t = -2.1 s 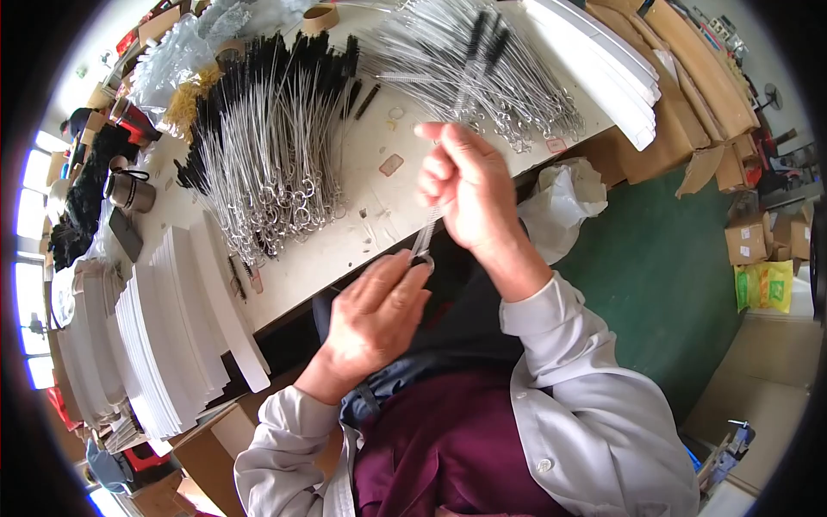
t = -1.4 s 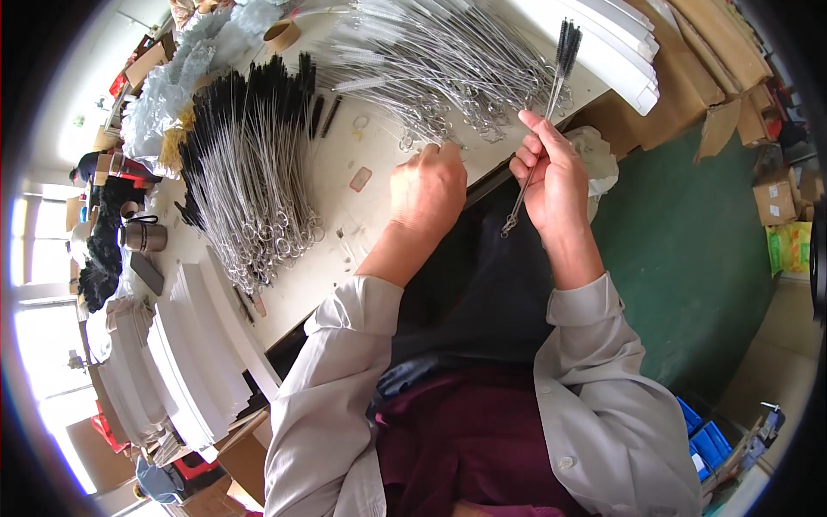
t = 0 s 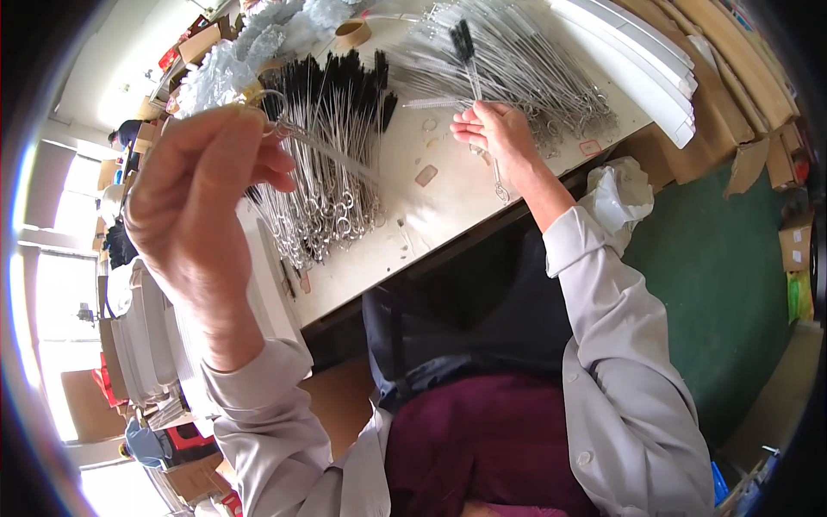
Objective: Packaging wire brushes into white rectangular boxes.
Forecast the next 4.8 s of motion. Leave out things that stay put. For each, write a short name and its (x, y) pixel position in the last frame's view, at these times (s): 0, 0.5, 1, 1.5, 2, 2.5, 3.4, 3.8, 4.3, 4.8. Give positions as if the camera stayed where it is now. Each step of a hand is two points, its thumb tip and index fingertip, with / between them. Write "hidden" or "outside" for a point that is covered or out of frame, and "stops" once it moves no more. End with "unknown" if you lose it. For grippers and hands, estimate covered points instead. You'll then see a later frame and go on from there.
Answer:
bunch of black-bristled wire brushes: (479, 106) (418, 156) (384, 208) (400, 233) (413, 253) (412, 258) (425, 264) (413, 294) (400, 319) (403, 323)
bunch of white-bristled wire brushes: (346, 162) (382, 233) (402, 255) (403, 251) (420, 263) (418, 264) (429, 269) (414, 300) (401, 325) (405, 328)
long white cardboard box: (273, 291) (273, 291) (273, 291) (273, 291) (273, 291) (273, 291) (269, 302) (238, 314) (240, 311) (246, 313)
left hand: (235, 128)/(248, 117) (284, 177)/(306, 182) (301, 186)/(312, 188) (315, 199)/(323, 201) (317, 205)/(314, 181) (327, 217)/(326, 192) (281, 320)/(282, 330) (256, 312)/(262, 292) (254, 293)/(255, 275) (264, 297)/(273, 276)
right hand: (474, 100)/(465, 117) (422, 157)/(410, 181) (418, 240)/(405, 255) (435, 259)/(424, 272) (438, 269)/(436, 286) (425, 265)/(422, 285) (436, 268)/(435, 285) (424, 305)/(427, 315) (416, 329)/(420, 324) (420, 332)/(424, 326)

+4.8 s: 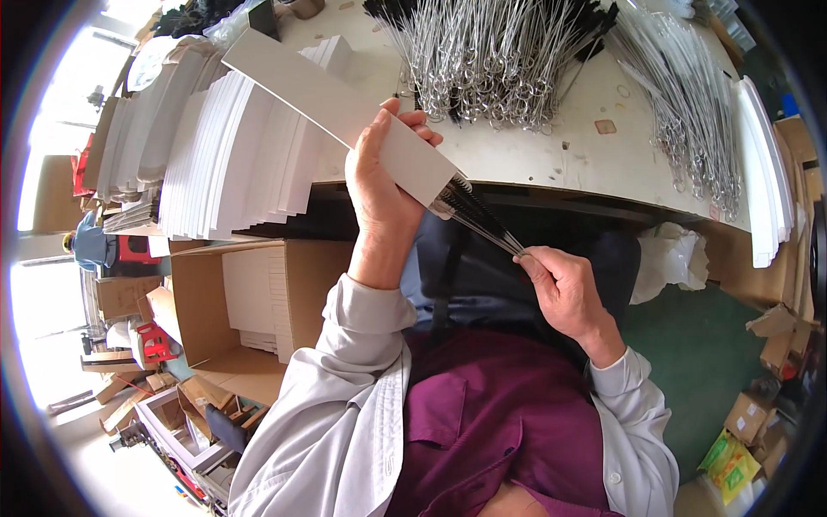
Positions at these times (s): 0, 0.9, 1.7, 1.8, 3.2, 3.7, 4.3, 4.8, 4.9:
bunch of black-bristled wire brushes: (508, 240) (520, 220) hidden hidden hidden hidden hidden hidden hidden
bunch of white-bristled wire brushes: (507, 247) (525, 231) hidden hidden hidden hidden hidden hidden hidden
long white cardboard box: (342, 119) (381, 147) (426, 235) (428, 239) (510, 265) (516, 263) (516, 274) stops
left hand: (379, 115)/(395, 102) (407, 133)/(432, 137) (495, 276)/(521, 225) (493, 276)/(519, 227) (508, 287)/(504, 239) (517, 289)/(527, 230) (516, 292)/(525, 249) (518, 285)/(518, 247) (517, 285)/(518, 249)
right hand: (524, 260)/(525, 256) (542, 266)/(554, 248) (518, 271)/(545, 250) (517, 267)/(540, 243) (532, 261)/(531, 246) (549, 264)/(544, 244) (541, 266)/(537, 258) (531, 260)/(532, 263) (533, 258)/(533, 263)

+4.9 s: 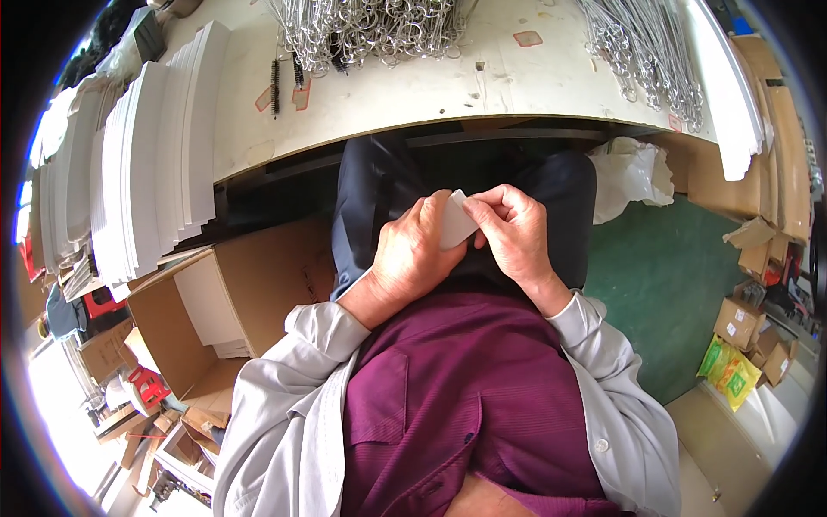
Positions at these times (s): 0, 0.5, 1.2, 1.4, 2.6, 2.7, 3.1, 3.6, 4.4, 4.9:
long white cardboard box: (455, 222) (454, 222) (444, 219) (442, 222) (444, 226) (443, 226) (438, 219) (441, 224) (151, 105) hidden
left hand: (458, 233)/(449, 194) (457, 236)/(446, 195) (457, 237)/(439, 190) (455, 238)/(439, 191) (449, 241)/(435, 200) (448, 241)/(433, 200) (450, 226)/(433, 192) (453, 233)/(428, 192) (152, 143)/(141, 136) (301, 98)/(292, 81)
right hand: (468, 201)/(469, 207) (470, 204)/(469, 206) (446, 227)/(454, 179) (446, 229)/(451, 182) (443, 238)/(445, 195) (443, 238)/(443, 195) (448, 220)/(445, 190) (447, 207)/(442, 188) (494, 87)/(492, 82) (558, 90)/(560, 87)

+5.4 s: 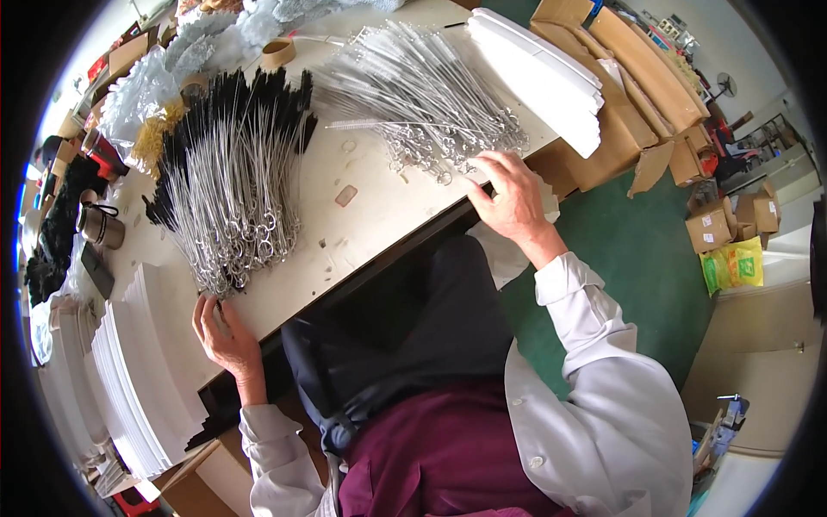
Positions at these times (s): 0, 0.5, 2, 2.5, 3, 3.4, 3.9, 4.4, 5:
long white cardboard box: hidden hidden hidden (527, 88) (527, 87) (480, 67) (313, 307) (302, 327) (305, 336)
left hand: (222, 304)/(211, 296) (227, 302)/(214, 293) (224, 305)/(213, 297) (221, 307)/(208, 299) (218, 306)/(206, 298) (226, 318)/(213, 307) (384, 311)/(373, 250) (355, 314)/(343, 270) (360, 320)/(348, 277)
right hand: (470, 178)/(477, 160) (406, 171)/(409, 158) (433, 180)/(439, 161) (563, 144)/(573, 115) (569, 138)/(577, 111) (543, 152)/(560, 114) (423, 294)/(393, 257) (401, 300)/(395, 259) (390, 304)/(392, 276)

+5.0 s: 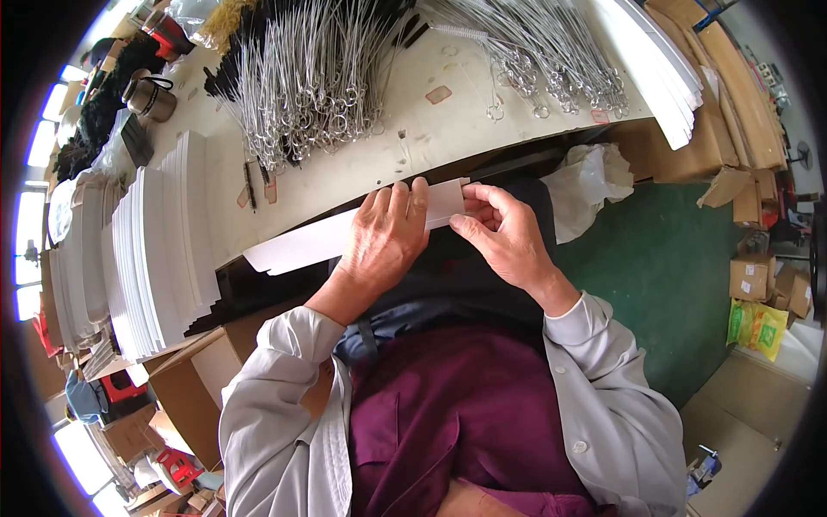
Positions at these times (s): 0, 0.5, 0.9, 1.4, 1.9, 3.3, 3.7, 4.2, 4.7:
long white cardboard box: (351, 231) (364, 233) (375, 246) (422, 240) (388, 199) (388, 175) (387, 229) (412, 227) (420, 254)
left hand: (415, 229)/(418, 179) (421, 237)/(424, 187) (438, 247)/(439, 205) (421, 260)/(419, 212) (374, 232)/(359, 180) (307, 228)/(303, 187) (371, 274)/(358, 218) (420, 260)/(396, 214) (434, 272)/(417, 231)
right hand: (456, 217)/(464, 190) (470, 205)/(456, 210) (458, 246)/(450, 195) (452, 249)/(438, 203) (442, 202)/(425, 158) (463, 165)/(459, 122) (447, 205)/(423, 184) (434, 238)/(438, 206) (428, 257)/(432, 260)

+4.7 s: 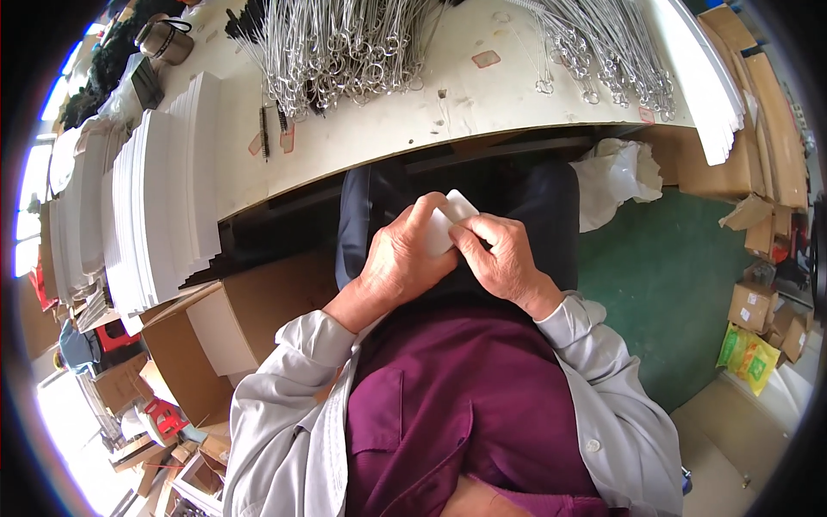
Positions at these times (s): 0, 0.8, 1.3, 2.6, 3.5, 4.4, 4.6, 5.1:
long white cardboard box: (443, 225) (435, 238) (444, 240) (434, 225) (239, 170) (233, 159) stops
few white-bristled wire brushes: hidden hidden hidden (542, 56) (542, 56) (515, 56) (518, 56) (512, 71)
left hand: (456, 246)/(444, 200) (455, 244)/(431, 199) (453, 250)/(437, 223) (447, 240)/(428, 198) (240, 133)/(212, 152) (525, 86)/(522, 102) (522, 80)/(528, 96) (518, 100)/(520, 123)
right hand: (453, 230)/(456, 233) (444, 225)/(443, 218) (453, 220)/(454, 227) (448, 220)/(441, 195) (558, 100)/(575, 79) (527, 107)/(530, 101) (536, 112)/(536, 104) (548, 39)/(547, 26)

